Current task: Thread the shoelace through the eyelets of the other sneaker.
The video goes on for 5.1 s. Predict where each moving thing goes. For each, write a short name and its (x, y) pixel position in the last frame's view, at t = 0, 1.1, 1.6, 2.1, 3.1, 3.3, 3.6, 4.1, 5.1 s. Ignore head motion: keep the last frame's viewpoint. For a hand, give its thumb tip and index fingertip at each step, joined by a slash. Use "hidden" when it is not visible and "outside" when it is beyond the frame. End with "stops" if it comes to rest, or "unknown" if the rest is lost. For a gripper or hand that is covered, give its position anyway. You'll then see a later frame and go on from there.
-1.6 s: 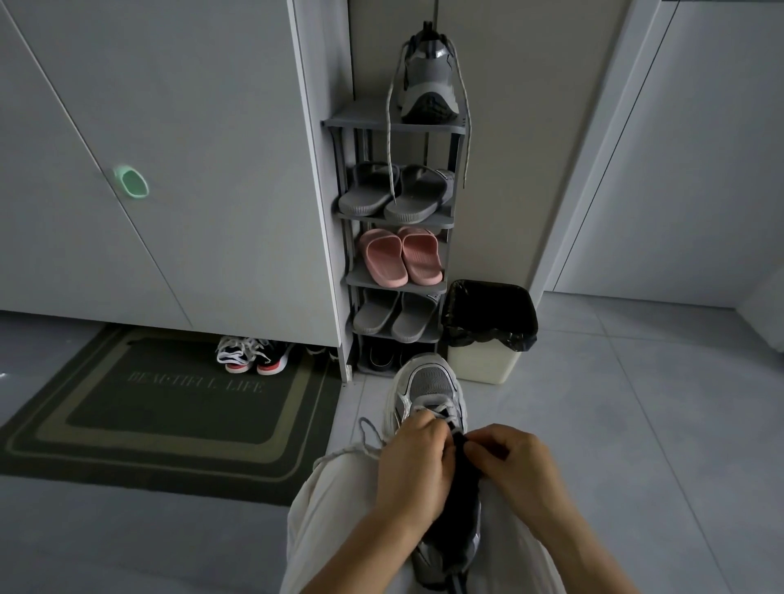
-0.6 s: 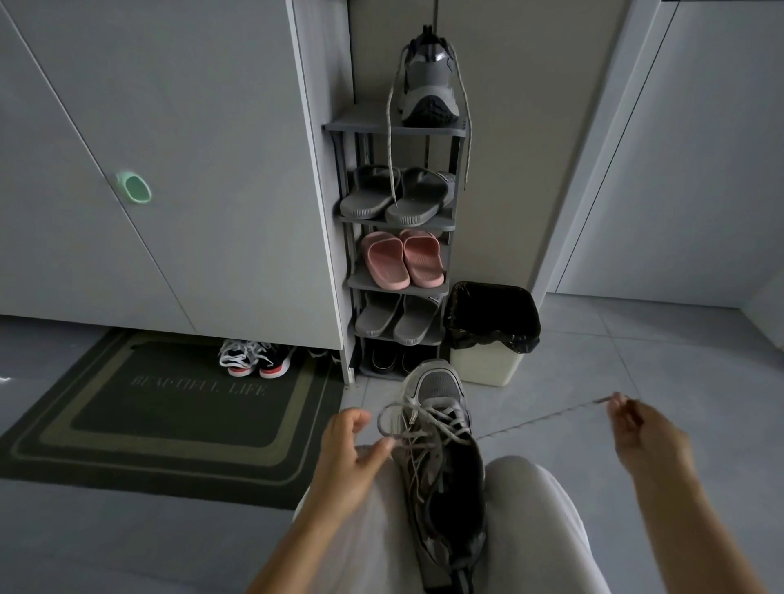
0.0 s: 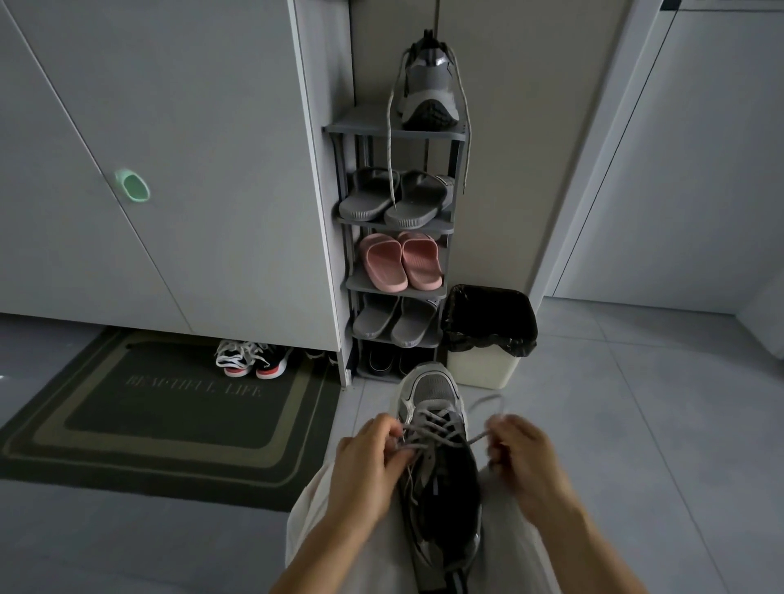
left hand: (412, 443)/(407, 434) (411, 439)/(406, 449) (428, 389)/(416, 334) (423, 391)/(431, 387) (409, 468)/(413, 454) (408, 472)/(415, 455) (412, 469)/(416, 454) (258, 414)/(263, 415) (344, 482)/(343, 485)
right hand: (490, 420)/(488, 429) (534, 392)/(528, 396) (476, 388)/(459, 392) (525, 409)/(510, 400) (428, 471)/(432, 464) (424, 469)/(424, 463) (423, 465)/(425, 464) (485, 428)/(484, 417) (463, 436)/(453, 427)

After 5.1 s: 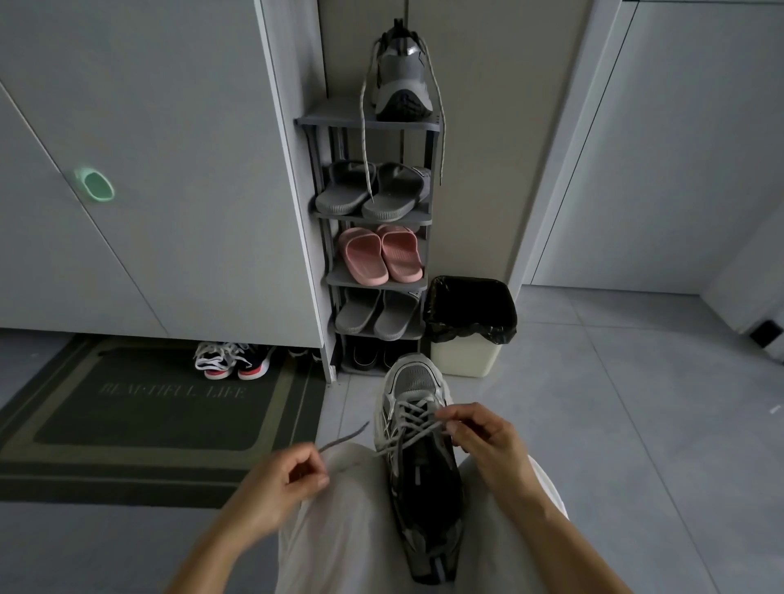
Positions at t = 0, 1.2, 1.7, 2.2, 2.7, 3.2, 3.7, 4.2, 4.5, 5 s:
gray and white sneaker: (420, 467) (423, 467) (420, 479) (420, 479) (425, 468) (437, 467) (442, 468) (424, 467) stops
light gray shoelace: (412, 425) (421, 423) (416, 415) (412, 400) (425, 420) (418, 415) (417, 410) (427, 425) stops
left hand: (332, 476)/(332, 479) (413, 406)/(411, 409) (372, 430)/(374, 446) (427, 380)/(437, 373) (418, 417)/(420, 406) (436, 446)/(434, 456) (441, 454)/(438, 461) (355, 408)/(357, 414) (402, 417)/(409, 437) (404, 434)/(406, 440)
right hand: (448, 423)/(438, 414) (454, 422)/(435, 424) (485, 333)/(473, 342) (384, 404)/(371, 422) (434, 454)/(443, 442) (449, 451)/(445, 438) (448, 442)/(445, 439) (667, 362)/(607, 380) (556, 406)/(550, 405) (452, 426)/(459, 441)

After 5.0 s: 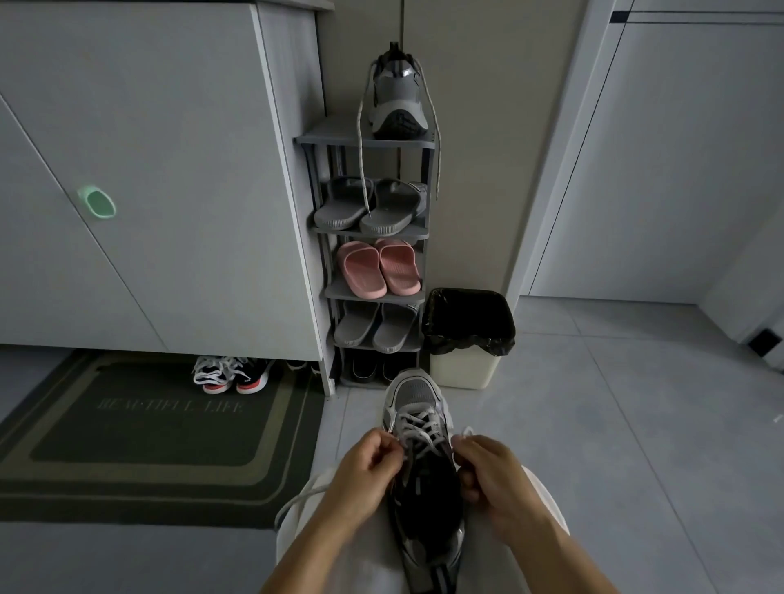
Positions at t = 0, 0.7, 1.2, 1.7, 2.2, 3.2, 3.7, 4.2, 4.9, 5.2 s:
gray and white sneaker: (425, 481) (428, 485) (436, 484) (438, 481) (424, 451) (425, 479) stops
light gray shoelace: (421, 435) (428, 436) (429, 424) (430, 427) (424, 439) (432, 462) (427, 459) (421, 453) stops
left hand: (402, 449)/(404, 455) (434, 464)/(421, 429) (432, 498)/(439, 447) (429, 457)/(434, 448) (439, 488)/(440, 478) (437, 453)/(429, 448) (416, 437)/(421, 433) (410, 427)/(412, 427) (410, 440)/(407, 437) (403, 441)/(404, 441)
right hand: (450, 440)/(457, 455) (474, 431)/(466, 435) (475, 432)/(465, 443) (477, 429)/(467, 450) unknown

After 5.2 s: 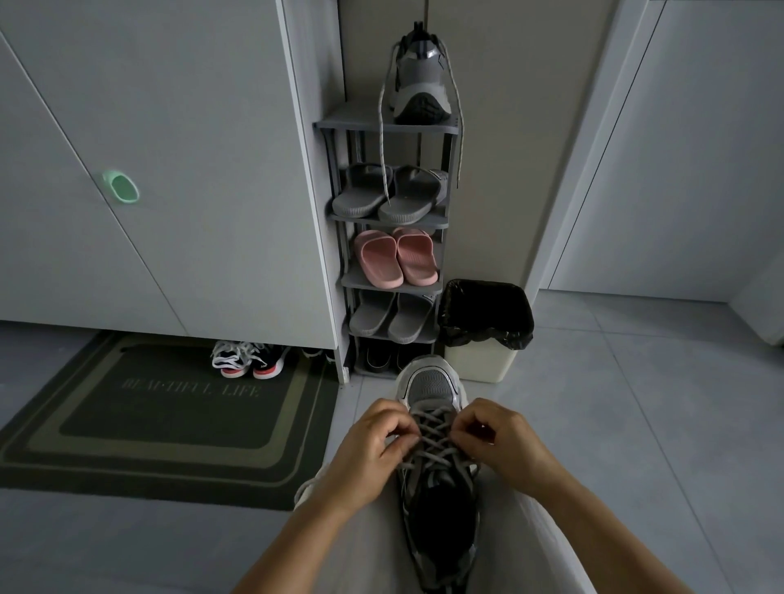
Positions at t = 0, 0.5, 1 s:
left hand: (420, 432)/(420, 432) (422, 449)/(427, 443) (423, 469)/(416, 446)
right hand: (453, 436)/(454, 437) (451, 443)/(453, 448) (455, 465)/(464, 442)

